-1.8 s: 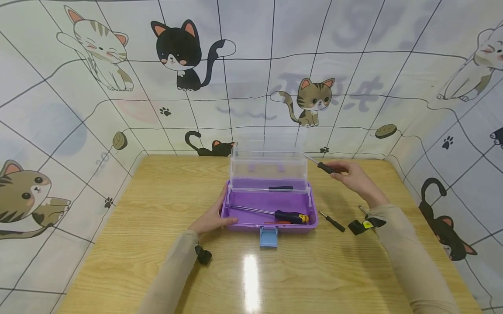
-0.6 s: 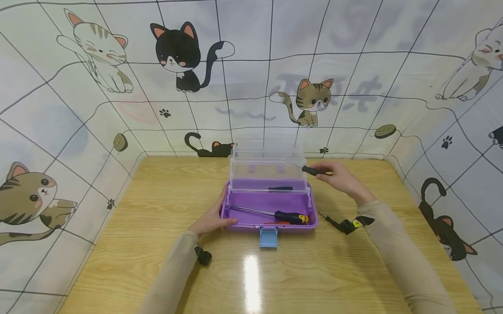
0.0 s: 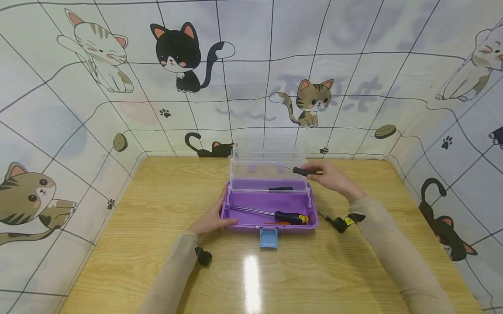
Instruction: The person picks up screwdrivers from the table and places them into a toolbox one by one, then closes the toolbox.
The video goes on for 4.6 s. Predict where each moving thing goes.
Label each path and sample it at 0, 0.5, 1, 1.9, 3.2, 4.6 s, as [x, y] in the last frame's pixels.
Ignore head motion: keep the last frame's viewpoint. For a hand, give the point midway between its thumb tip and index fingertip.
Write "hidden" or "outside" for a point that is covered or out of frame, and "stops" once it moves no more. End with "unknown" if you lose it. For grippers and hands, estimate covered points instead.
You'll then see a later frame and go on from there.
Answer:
medium black-handled screwdriver: [297, 170] [290, 172] [283, 176] [274, 181] stops
right hand: [307, 173] [301, 175] [293, 176] [283, 178] [324, 182] [335, 208]

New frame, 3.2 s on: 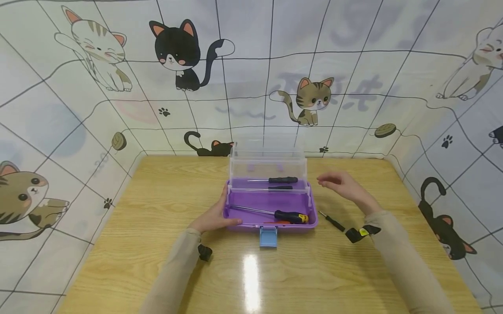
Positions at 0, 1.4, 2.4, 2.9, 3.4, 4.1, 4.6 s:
small black screwdriver: [332, 222] [332, 222] [330, 218] [329, 217] [332, 210] [334, 201] [331, 191]
right hand: [323, 181] [334, 207] [334, 221] [334, 219] [337, 212] [338, 202] [336, 194]

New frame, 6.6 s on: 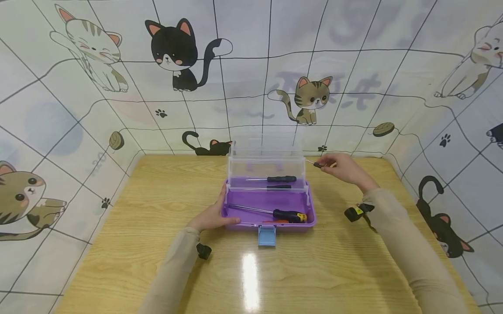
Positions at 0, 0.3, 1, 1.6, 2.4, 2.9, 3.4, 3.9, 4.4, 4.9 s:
small black screwdriver: [318, 165] [313, 164] [300, 161] [285, 161] [274, 153] [273, 150] [274, 156] stops
right hand: [323, 167] [318, 165] [305, 161] [290, 161] [279, 153] [279, 150] [280, 149] [285, 148] [292, 149] [305, 152]

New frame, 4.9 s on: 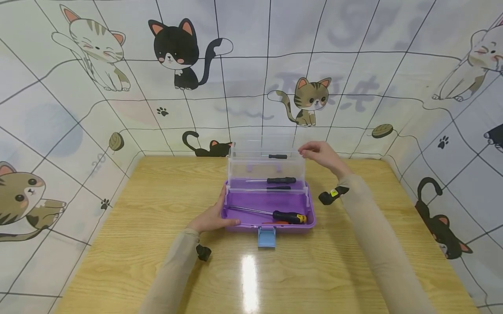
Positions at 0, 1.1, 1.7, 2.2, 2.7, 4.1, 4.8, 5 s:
right hand: [304, 151] [328, 165] [341, 175] [348, 183] [353, 188] [371, 207] [373, 216] [371, 217]

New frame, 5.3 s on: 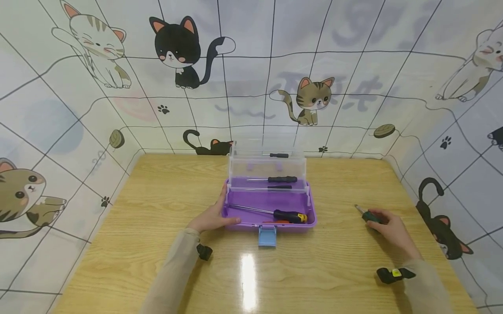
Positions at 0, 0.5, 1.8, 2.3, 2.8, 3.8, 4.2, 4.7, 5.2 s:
stubby green screwdriver: [369, 216] [363, 212] [342, 188] [335, 176] [327, 168] [315, 153] [309, 149] [301, 143] [290, 139]
right hand: [371, 216] [365, 212] [346, 187] [338, 176] [330, 167] [318, 153] [314, 147] [304, 141] [294, 138]

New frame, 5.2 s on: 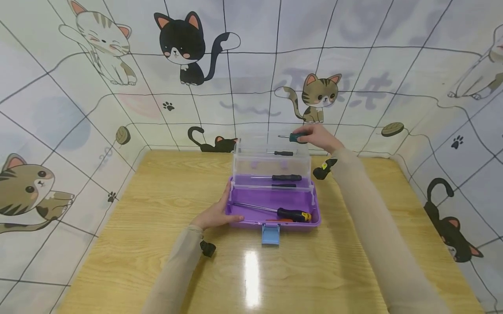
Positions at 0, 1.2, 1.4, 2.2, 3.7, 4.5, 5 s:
right hand: [299, 136] [295, 132] [298, 133] [307, 135] [318, 151] [314, 157] [311, 160]

